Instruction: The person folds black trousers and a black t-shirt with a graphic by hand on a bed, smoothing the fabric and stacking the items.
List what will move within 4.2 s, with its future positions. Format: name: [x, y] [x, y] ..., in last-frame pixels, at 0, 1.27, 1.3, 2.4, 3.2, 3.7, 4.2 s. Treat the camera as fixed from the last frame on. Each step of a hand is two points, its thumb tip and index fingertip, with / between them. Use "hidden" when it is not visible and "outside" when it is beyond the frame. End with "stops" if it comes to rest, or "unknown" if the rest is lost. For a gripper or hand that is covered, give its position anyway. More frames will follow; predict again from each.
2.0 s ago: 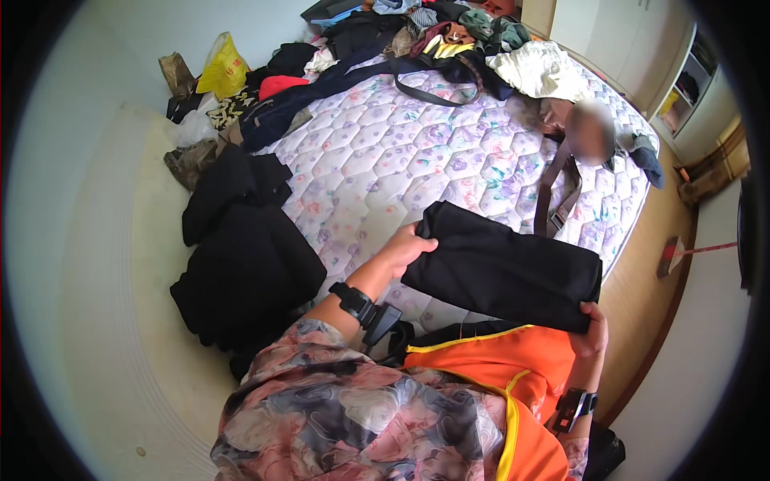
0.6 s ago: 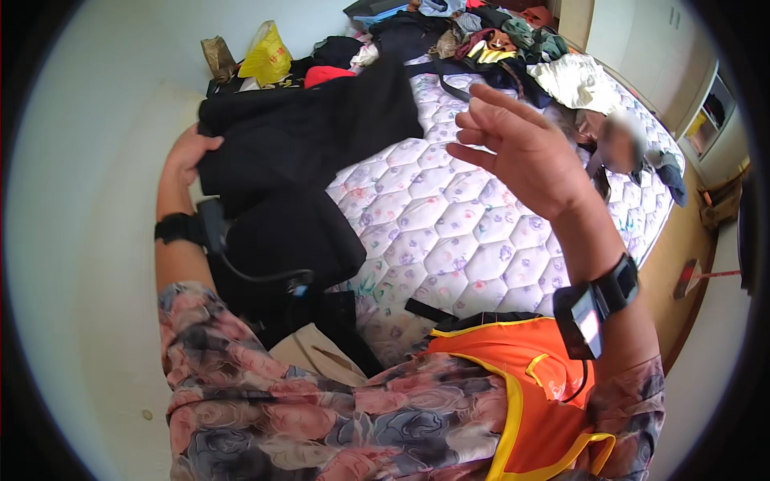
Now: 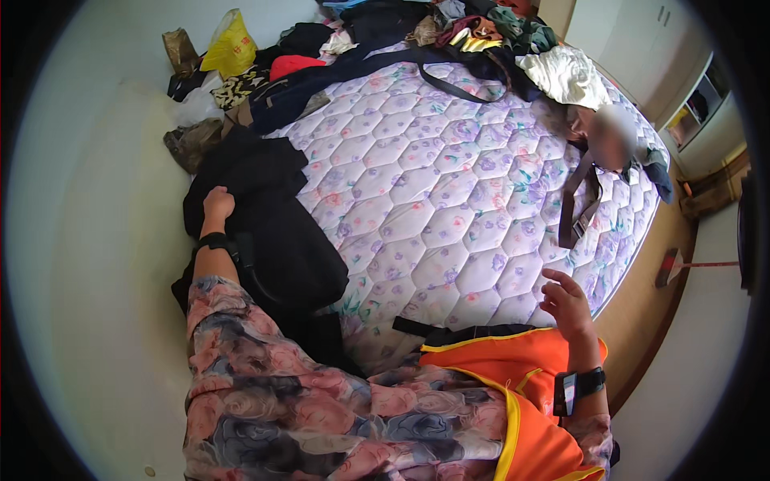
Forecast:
folded black trousers: [250, 174] [273, 158] stops
black graphic t-shirt: hidden [631, 155] [631, 155] [631, 155] [598, 159] [581, 240] [653, 214]
brown leather shoulder bag: [587, 127] [606, 132] [608, 133] [633, 138] stops
left hand: [221, 197]/[221, 187] [561, 118]/[562, 111] [564, 117]/[566, 111] [627, 170]/[623, 158] [549, 245]/[542, 245] [535, 319]/[544, 320] [541, 114]/[569, 118]
right hand: [546, 285]/[541, 272] [562, 288]/[570, 292] [561, 285]/[570, 290] [557, 292]/[566, 297] [555, 287]/[566, 290] [592, 306]/[579, 297] [678, 290]/[682, 261]

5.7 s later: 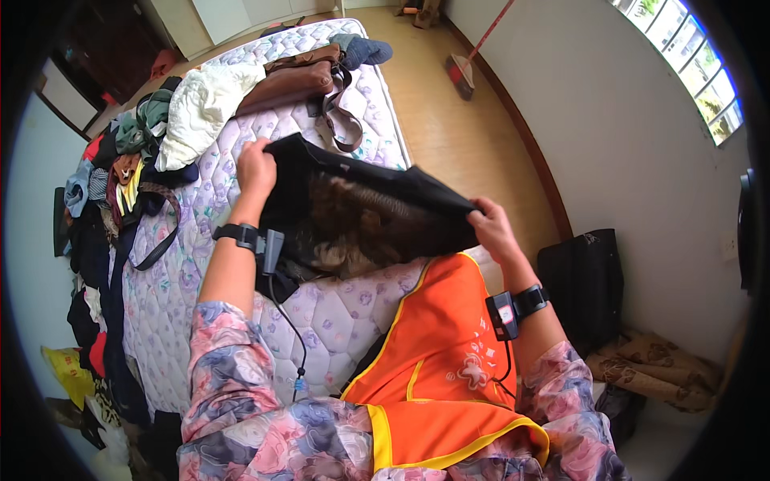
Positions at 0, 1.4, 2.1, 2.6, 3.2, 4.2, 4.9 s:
black graphic t-shirt: [355, 216] [351, 152] [184, 180] [324, 293] [329, 296] [339, 268] [326, 278]
left hand: [262, 151]/[267, 142] [71, 72]/[82, 66] [33, 296]/[27, 272] [251, 394]/[251, 388] [295, 411]/[291, 401] [347, 364]/[340, 337] [339, 385]/[333, 355]
right hand: [470, 213]/[464, 209] outside [574, 68]/[558, 32] [495, 297]/[483, 291] [491, 317]/[483, 309] [490, 277]/[480, 276] [424, 346]/[414, 320]

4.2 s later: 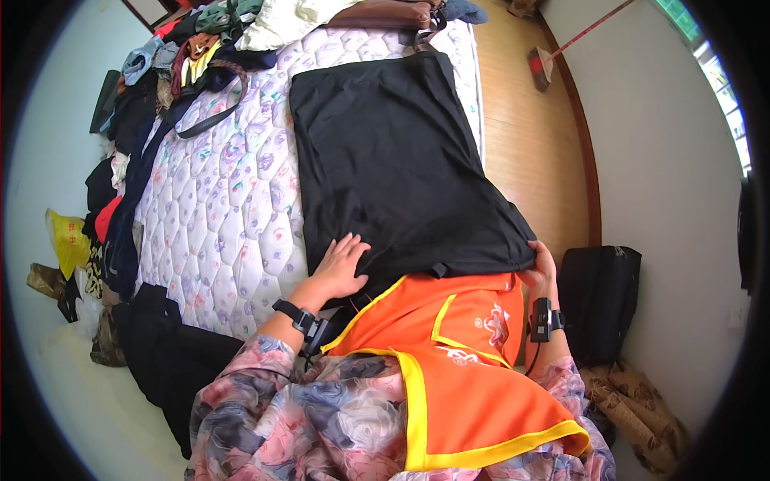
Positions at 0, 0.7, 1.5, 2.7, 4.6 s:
black graphic t-shirt: [391, 174] [381, 168] [379, 171] [319, 181] outside
left hand: [363, 277]/[367, 246] [347, 297]/[354, 262] [320, 292]/[326, 279] [308, 305]/[279, 278] unknown
right hand: [527, 241]/[517, 238] [455, 271]/[453, 241] [489, 265]/[472, 248] [457, 160]/[455, 147] unknown

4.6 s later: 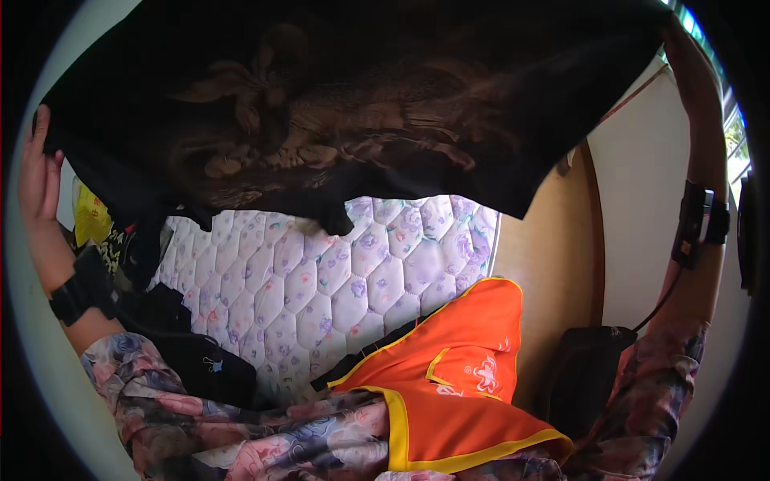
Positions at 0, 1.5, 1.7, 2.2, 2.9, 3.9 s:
black graphic t-shirt: [349, 108] [383, 218] [384, 231] [382, 232] [381, 211] [391, 219]
left hand: [56, 132]/[56, 117] [259, 292]/[264, 290] [285, 322]/[288, 315] [293, 317]/[295, 303] [270, 216]/[276, 211] [273, 278]/[271, 278]
right hand: [673, 41]/[666, 28] [534, 265]/[532, 269] [525, 284]/[523, 287] [529, 286]/[527, 288] [532, 210]/[530, 212] [499, 247]/[509, 239]

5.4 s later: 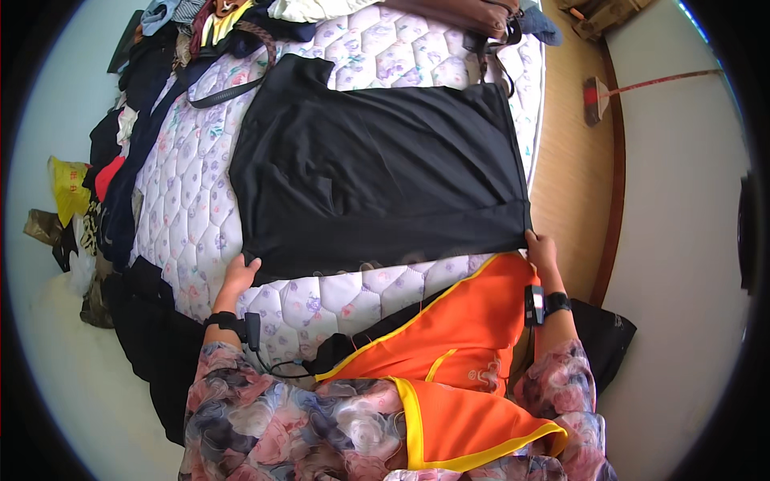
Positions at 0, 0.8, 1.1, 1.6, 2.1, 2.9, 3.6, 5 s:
black graphic t-shirt: [379, 183] [382, 173] [390, 175] [399, 175] [387, 172] [379, 199] [382, 208] [377, 207]
left hand: [258, 260]/[252, 256] [284, 175]/[274, 159] [287, 96]/[279, 83] [284, 107]/[260, 87] [268, 86]/[270, 76] [262, 235]/[268, 225] [299, 206]/[294, 179] [512, 180]/[501, 163]
right hand: [526, 231]/[528, 244] [468, 216]/[477, 191] [458, 228]/[468, 194] [496, 133]/[508, 122] [496, 91]/[502, 91] [525, 174]/[525, 183] [521, 182]/[541, 171] [506, 229]/[512, 219]

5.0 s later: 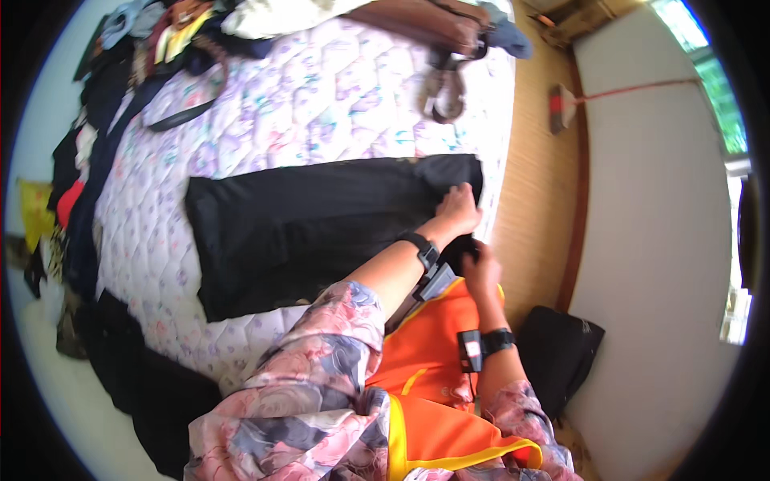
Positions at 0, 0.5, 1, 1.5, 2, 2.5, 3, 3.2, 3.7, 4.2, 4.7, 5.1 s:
black graphic t-shirt: [337, 231] [337, 229] [318, 235] [312, 240] [307, 229] [304, 237] [316, 230] [326, 222] [329, 225] [343, 228] [352, 238] [294, 233]
left hand: [475, 205]/[463, 187] [219, 243]/[185, 243] [290, 219]/[289, 212] [330, 209]/[323, 194] [410, 157]/[402, 146] [191, 242]/[176, 242] [269, 193]/[269, 182] [367, 180]/[369, 151] [350, 155]/[336, 150] [388, 159]/[376, 152] [416, 161]/[415, 136] [366, 197]/[357, 167]
right hand: [468, 255]/[474, 244] [482, 249]/[479, 246] [387, 252]/[384, 217] [383, 295]/[384, 277] [427, 277]/[431, 273] [375, 291]/[369, 254] [360, 300]/[361, 258] [365, 300]/[371, 252] [364, 299]/[369, 254] [363, 312]/[347, 278] [365, 309]/[349, 279] [368, 311]/[355, 282]

